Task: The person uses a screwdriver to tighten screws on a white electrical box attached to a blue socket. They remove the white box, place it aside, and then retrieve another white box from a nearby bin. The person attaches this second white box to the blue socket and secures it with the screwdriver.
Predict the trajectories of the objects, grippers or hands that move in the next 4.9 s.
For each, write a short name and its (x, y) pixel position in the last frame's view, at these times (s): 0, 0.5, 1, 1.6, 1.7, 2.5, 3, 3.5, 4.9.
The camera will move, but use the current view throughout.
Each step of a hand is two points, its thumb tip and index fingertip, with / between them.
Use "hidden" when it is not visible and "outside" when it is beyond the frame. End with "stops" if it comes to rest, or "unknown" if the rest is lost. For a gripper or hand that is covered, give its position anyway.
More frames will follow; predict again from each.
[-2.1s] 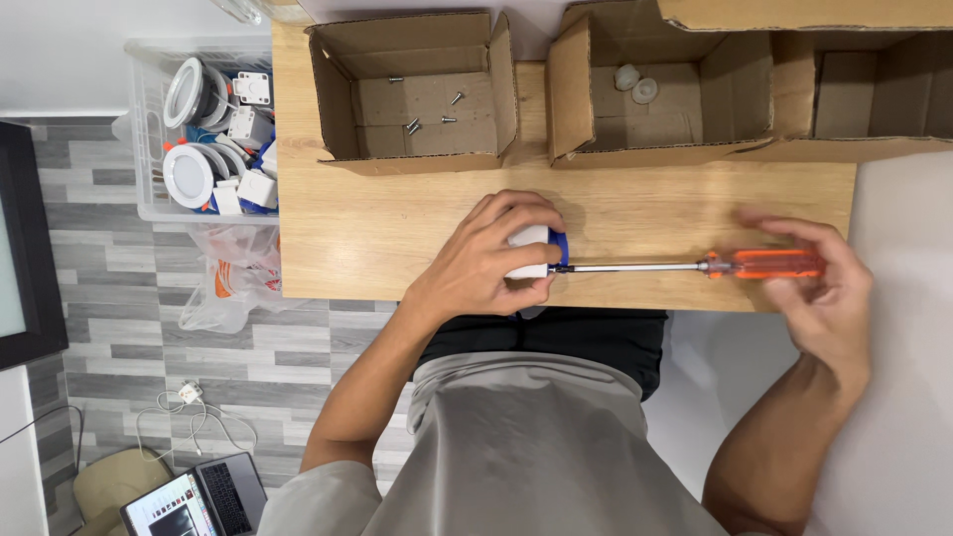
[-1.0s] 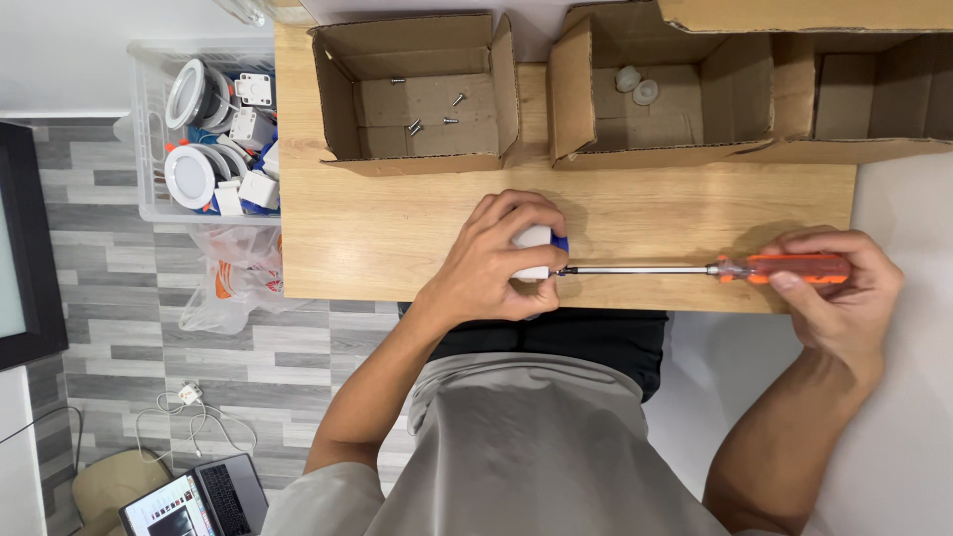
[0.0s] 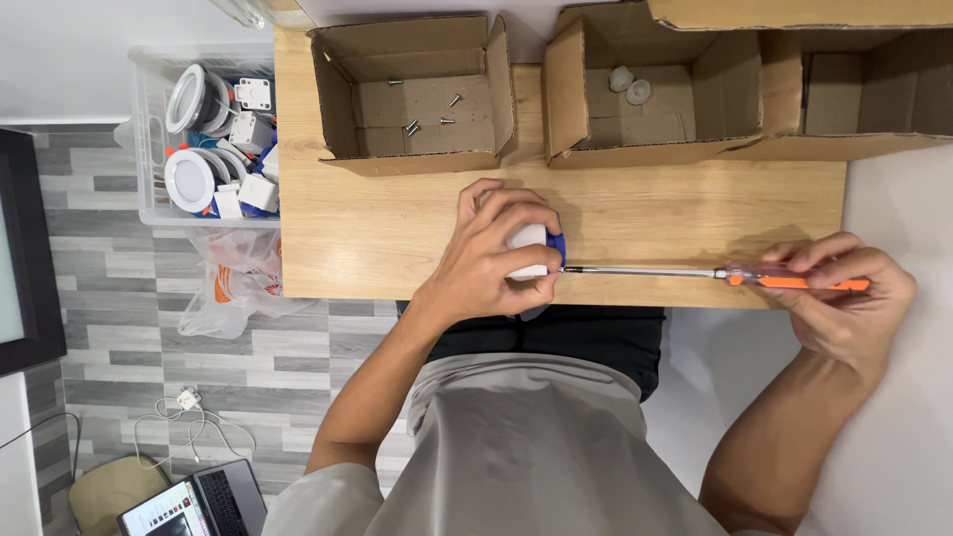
orange-handled screwdriver: (742, 275) (753, 267) (741, 229) (742, 245) (743, 259) (732, 253) (726, 259) (718, 265) (707, 275)
small silver screw: (560, 270) (557, 276) (442, 126) (413, 86) stops
left hand: (557, 261)/(550, 267) (547, 274)/(549, 267) (431, 103)/(427, 120) (557, 297)/(556, 231) (555, 286)/(556, 230) (571, 279)/(556, 242) (565, 275)/(560, 245) stops
right hand: (771, 290)/(815, 287) (777, 284)/(828, 274) (774, 265)/(813, 248) (814, 246)/(818, 238) (824, 252)/(822, 244) (820, 246)/(816, 242) (809, 248)/(807, 245) (792, 248)/(792, 255) (775, 274)/(753, 258)

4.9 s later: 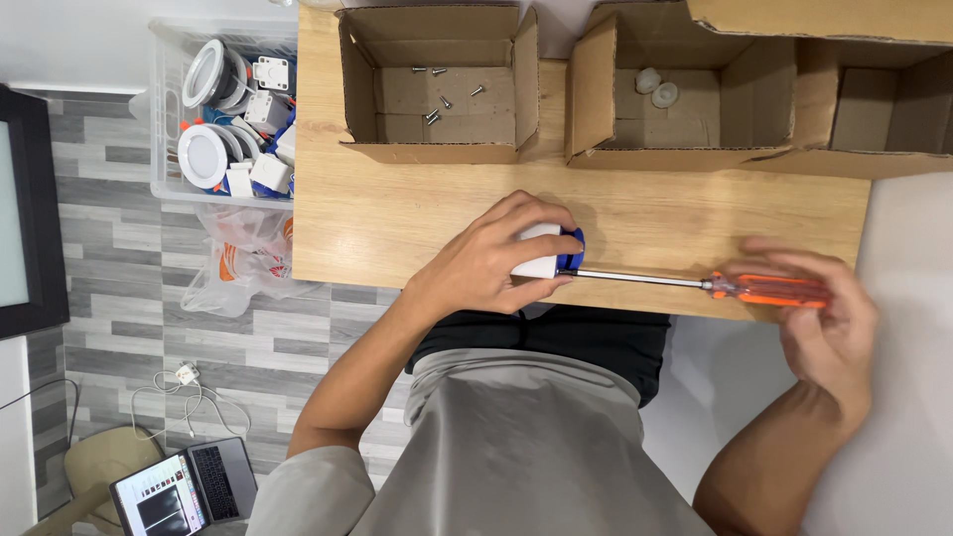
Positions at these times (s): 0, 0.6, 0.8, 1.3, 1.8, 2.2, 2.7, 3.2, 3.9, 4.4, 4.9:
left hand: (571, 274)/(576, 249) (570, 273)/(575, 254) (569, 270)/(575, 255) (558, 273)/(565, 264) stops
right hand: (789, 288)/(767, 270) (758, 313)/(777, 303) (763, 323)/(774, 268) (768, 305)/(779, 289) (778, 275)/(760, 270) (773, 295)/(784, 283) (794, 279)/(782, 278) (777, 302)/(796, 296) (774, 307)/(796, 259) (781, 305)/(794, 285) (800, 288)/(798, 254)

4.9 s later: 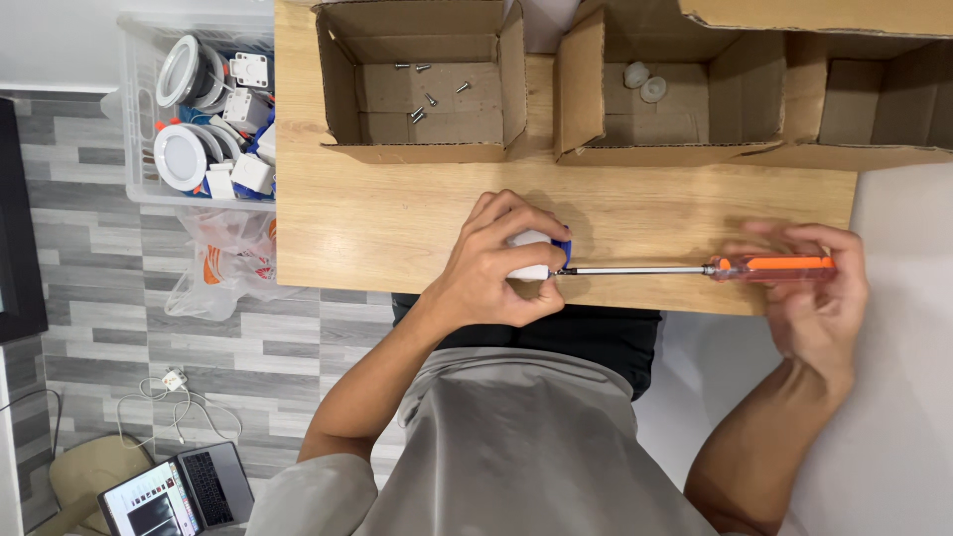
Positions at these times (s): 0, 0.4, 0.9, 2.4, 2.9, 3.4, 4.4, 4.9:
orange-handled screwdriver: (719, 268) (724, 280) (720, 285) (757, 247) (755, 264) (743, 283) (713, 288) (707, 288)
small silver screw: (555, 271) (556, 273) (562, 270) hidden (469, 108) stops
left hand: (548, 271)/(558, 268) (548, 271)/(557, 270) (549, 272)/(559, 272) (478, 120)/(459, 120) (559, 277)/(577, 237) (572, 275)/(572, 230) (576, 302)/(568, 250) (571, 299)/(568, 251)
right hand: (791, 280)/(789, 245) (774, 298)/(798, 285) (784, 287)/(770, 268) (803, 275)/(823, 259) (841, 277)/(842, 267) (829, 282)/(832, 278) (777, 275)/(780, 291) (743, 309)/(763, 302)

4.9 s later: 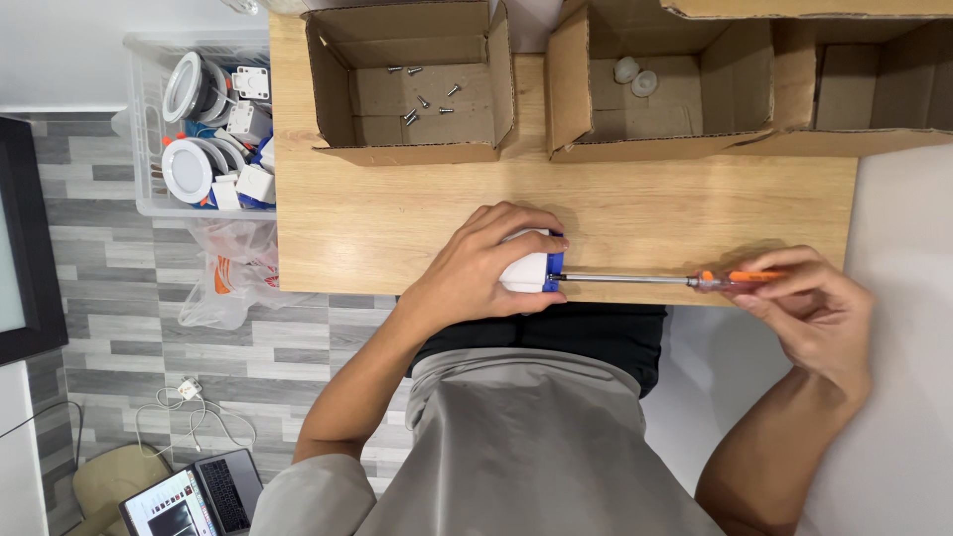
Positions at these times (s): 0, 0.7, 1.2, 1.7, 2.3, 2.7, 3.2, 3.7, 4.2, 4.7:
left hand: (566, 296)/(561, 247) (568, 298)/(561, 247) (553, 276)/(560, 246) stops
right hand: (744, 300)/(764, 292) (751, 296)/(757, 273) (778, 283)/(753, 266) (749, 306)/(779, 284) (751, 298)/(770, 280) (783, 273)/(754, 258) (761, 301)/(790, 274) (776, 298)/(778, 278) (791, 292)/(767, 265) (763, 313)/(801, 297)

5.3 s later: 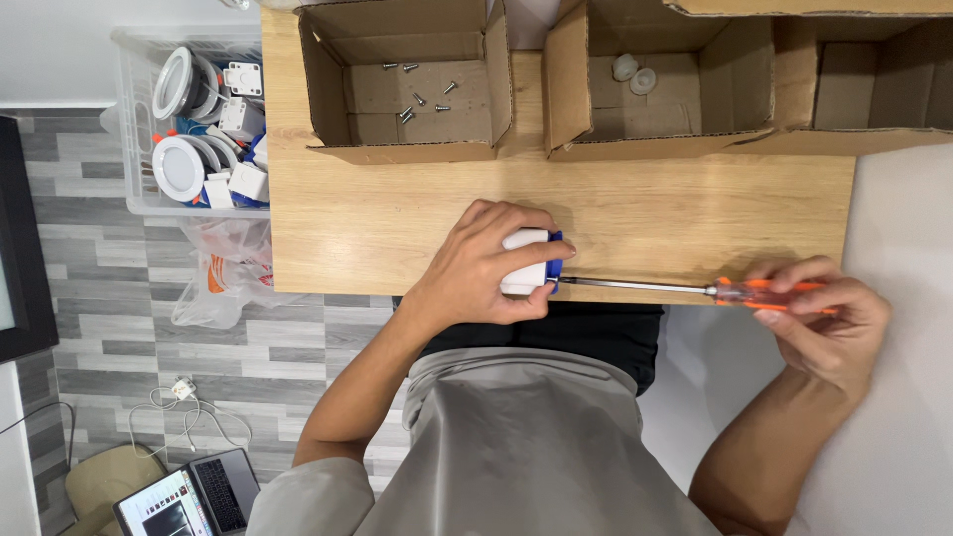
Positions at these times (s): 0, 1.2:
orange-handled screwdriver: (722, 292) (723, 233)
left hand: (547, 277)/(567, 253) (499, 222)/(508, 224)
right hand: (763, 312)/(791, 306) (771, 253)/(808, 249)

